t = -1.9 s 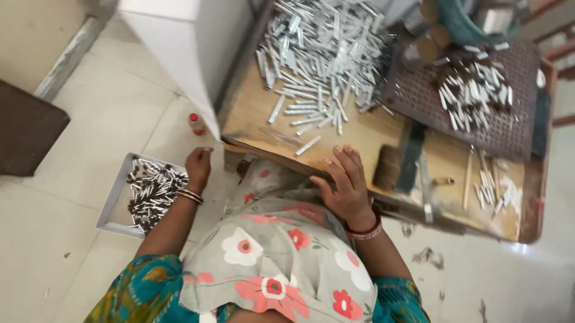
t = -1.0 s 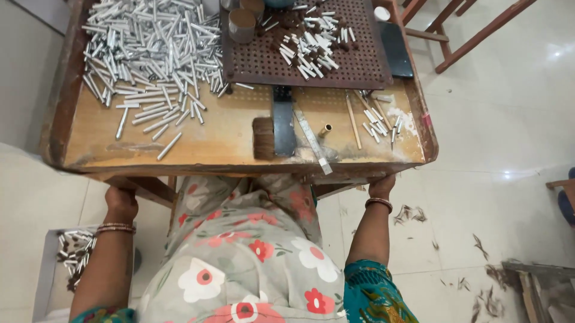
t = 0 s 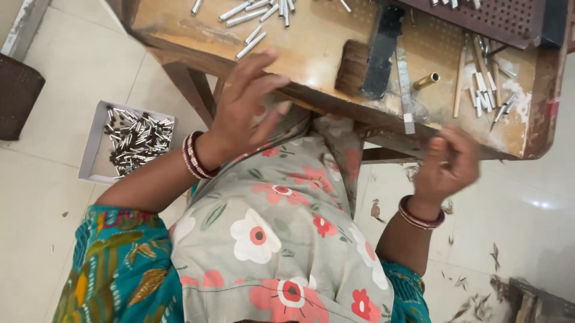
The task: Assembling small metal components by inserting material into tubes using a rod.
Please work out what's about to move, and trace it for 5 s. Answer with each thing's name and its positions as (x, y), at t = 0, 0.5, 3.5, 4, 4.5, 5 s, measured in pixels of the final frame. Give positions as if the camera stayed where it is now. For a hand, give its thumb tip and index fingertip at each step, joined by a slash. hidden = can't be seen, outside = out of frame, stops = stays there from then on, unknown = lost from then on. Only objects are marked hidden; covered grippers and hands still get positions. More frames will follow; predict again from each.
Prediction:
left hand: (279, 103)/(278, 76) (327, 102)/(346, 57) (280, 213)/(282, 232) (280, 204)/(282, 223) (305, 113)/(329, 69) (316, 72)/(315, 35)
right hand: (442, 139)/(447, 134) (354, 99)/(360, 84) unknown

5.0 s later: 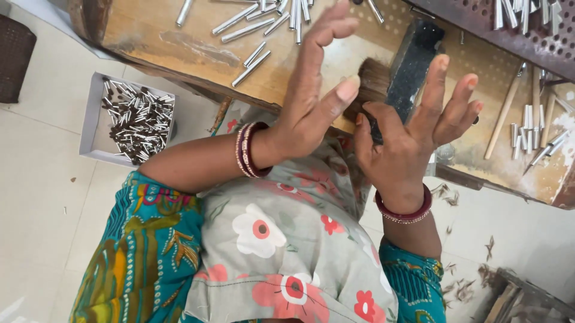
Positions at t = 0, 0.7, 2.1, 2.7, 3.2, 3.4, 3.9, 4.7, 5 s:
brass tube mould: (500, 114) (500, 114) (500, 114) (488, 122) (481, 127) (489, 125) (487, 132) (461, 134) (463, 139)
small tuft of brown bristles: hidden (378, 113) (450, 166) (450, 132) hidden hidden hidden hidden hidden
left hand: (346, 87)/(349, 33) (356, 117)/(354, 111) (418, 171)/(410, 162) (442, 123)/(483, 87) (463, 139)/(527, 98) (372, 310)/(399, 266) outside (358, 98)/(346, 100) (351, 91)/(346, 73)
right hand: (366, 116)/(368, 113) (393, 115)/(397, 114) (466, 171)/(463, 161) (465, 120)/(462, 124) (427, 150)/(489, 119) (454, 125)/(492, 106) (446, 114)/(463, 115) (427, 120)/(448, 126) (431, 125)/(454, 128)

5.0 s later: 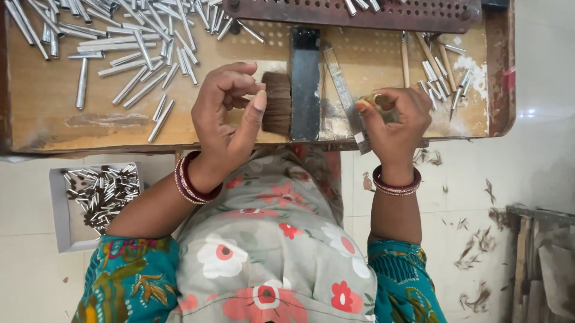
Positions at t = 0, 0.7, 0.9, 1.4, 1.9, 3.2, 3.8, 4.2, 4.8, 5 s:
brass tube mould: (376, 101) (370, 95) stops
small tuft of brown bristles: hidden hidden hidden (377, 117) (356, 124) (338, 136) (363, 129) (366, 128) (339, 144) (327, 150)
silver metal ferrule tube: hidden hidden hidden hidden hidden hidden hidden hidden (320, 138) (314, 160)
left hand: (260, 95)/(249, 82) (262, 96)/(252, 86) (262, 99)/(253, 87) (326, 115)/(325, 87) (345, 130)/(343, 127) (286, 104)/(287, 87) outside outside (323, 146)/(326, 140) (318, 170)/(320, 166)
right hand: (356, 100)/(376, 96) (349, 98)/(370, 95) (363, 90)/(378, 87) (400, 118)/(395, 117) (367, 143)/(363, 123) (342, 138)/(351, 130) (372, 127)/(380, 121) (368, 129)/(372, 124) (354, 144)/(357, 130) (343, 149)/(348, 137)

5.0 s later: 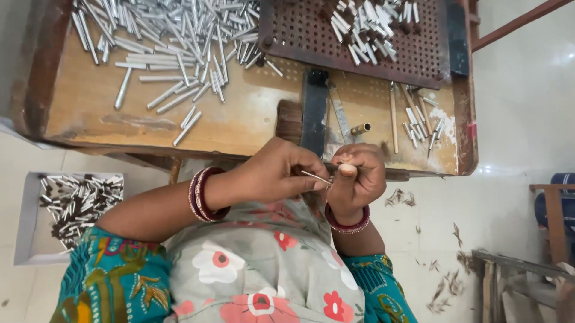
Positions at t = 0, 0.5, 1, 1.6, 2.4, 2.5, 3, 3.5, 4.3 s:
silver metal ferrule tube: (315, 178) (318, 156) (318, 160) (312, 160) (321, 168) (318, 166) (386, 146) (288, 121) (288, 116)
thin wooden rod with metal tip: (394, 119) (394, 119) (394, 119) (394, 119) (394, 119) (394, 119) (394, 119) (393, 105) (317, 148)
left hand: (319, 187)/(321, 184) (303, 160)/(312, 149) (301, 162)/(313, 152) (304, 163)/(308, 153) (300, 173)/(316, 164) (302, 168)/(314, 161) (269, 100)/(276, 87) (291, 127)/(290, 125) (286, 121)/(290, 119)
right hand: (347, 166)/(349, 159) (341, 162)/(337, 158) (329, 163)/(335, 158) (329, 180)/(344, 156) (327, 167)/(332, 159) (324, 163)/(328, 160) (396, 156)/(393, 147) (390, 107)/(397, 106) (327, 159)/(334, 156)

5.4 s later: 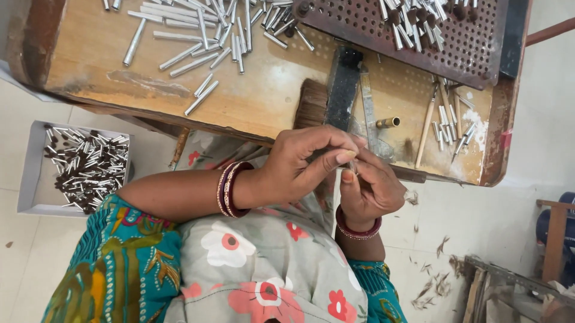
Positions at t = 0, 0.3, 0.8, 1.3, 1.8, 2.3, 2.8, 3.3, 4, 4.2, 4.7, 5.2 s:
small tuft of brown bristles: (352, 161) (347, 157) (338, 149) (360, 136) (360, 147) (342, 154) (351, 131) (361, 144) (358, 155) (359, 136) (381, 155) (397, 132)
silver metal ferrule tube: (352, 168) (347, 166) (344, 164) (355, 150) (358, 163) (344, 169) (384, 128) (427, 83) stops
left hand: (346, 159)/(351, 150) (342, 146)/(339, 150) (341, 136)/(336, 144) (352, 160)/(351, 159) (353, 167)/(354, 158) (340, 146)/(341, 148) (342, 116)/(348, 123) (351, 134)/(356, 145) (346, 142)/(341, 145) (345, 129)/(340, 134) (374, 154)/(365, 152) (395, 128)/(410, 98)
right hand: (345, 170)/(353, 158) (341, 173)/(348, 165) (336, 172)/(344, 162) (328, 180)/(338, 179) (349, 171)/(355, 164) (337, 170)/(344, 167) (371, 132)/(409, 114) (357, 148)/(365, 146) (387, 164)/(386, 158) (430, 155)/(451, 146) (386, 162)/(388, 155) (403, 126)/(401, 127)

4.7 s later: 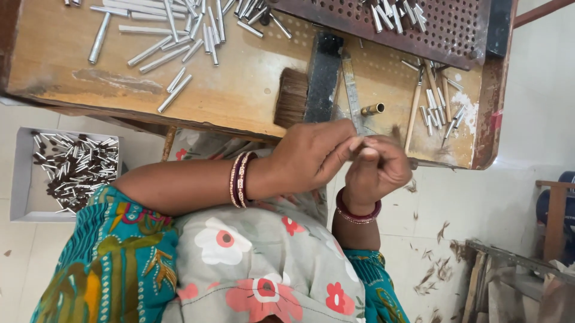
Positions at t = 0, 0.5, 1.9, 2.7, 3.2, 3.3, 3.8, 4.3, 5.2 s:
brass tube mould: (372, 109) hidden (387, 106) (383, 115) (382, 116) (383, 112) (381, 110) (376, 116) (376, 110)
small tuft of brown bristles: (366, 142) (383, 119) hidden hidden hidden hidden hidden hidden (385, 149)
left hand: (356, 142)/(348, 140) (381, 114)/(394, 83) (281, 79)/(271, 85) (261, 80)/(258, 75) (256, 78)/(257, 79) (257, 79)/(259, 80) (257, 82)/(259, 84) (263, 89)/(264, 92) (373, 144)/(370, 138)
right hand: (372, 150)/(373, 143) (388, 112)/(387, 113) (365, 105)/(379, 106) (360, 113)/(377, 114) (360, 114)/(377, 114) (359, 113)/(377, 113) (358, 110)/(376, 116) (382, 106)/(388, 109) (393, 161)/(392, 143)

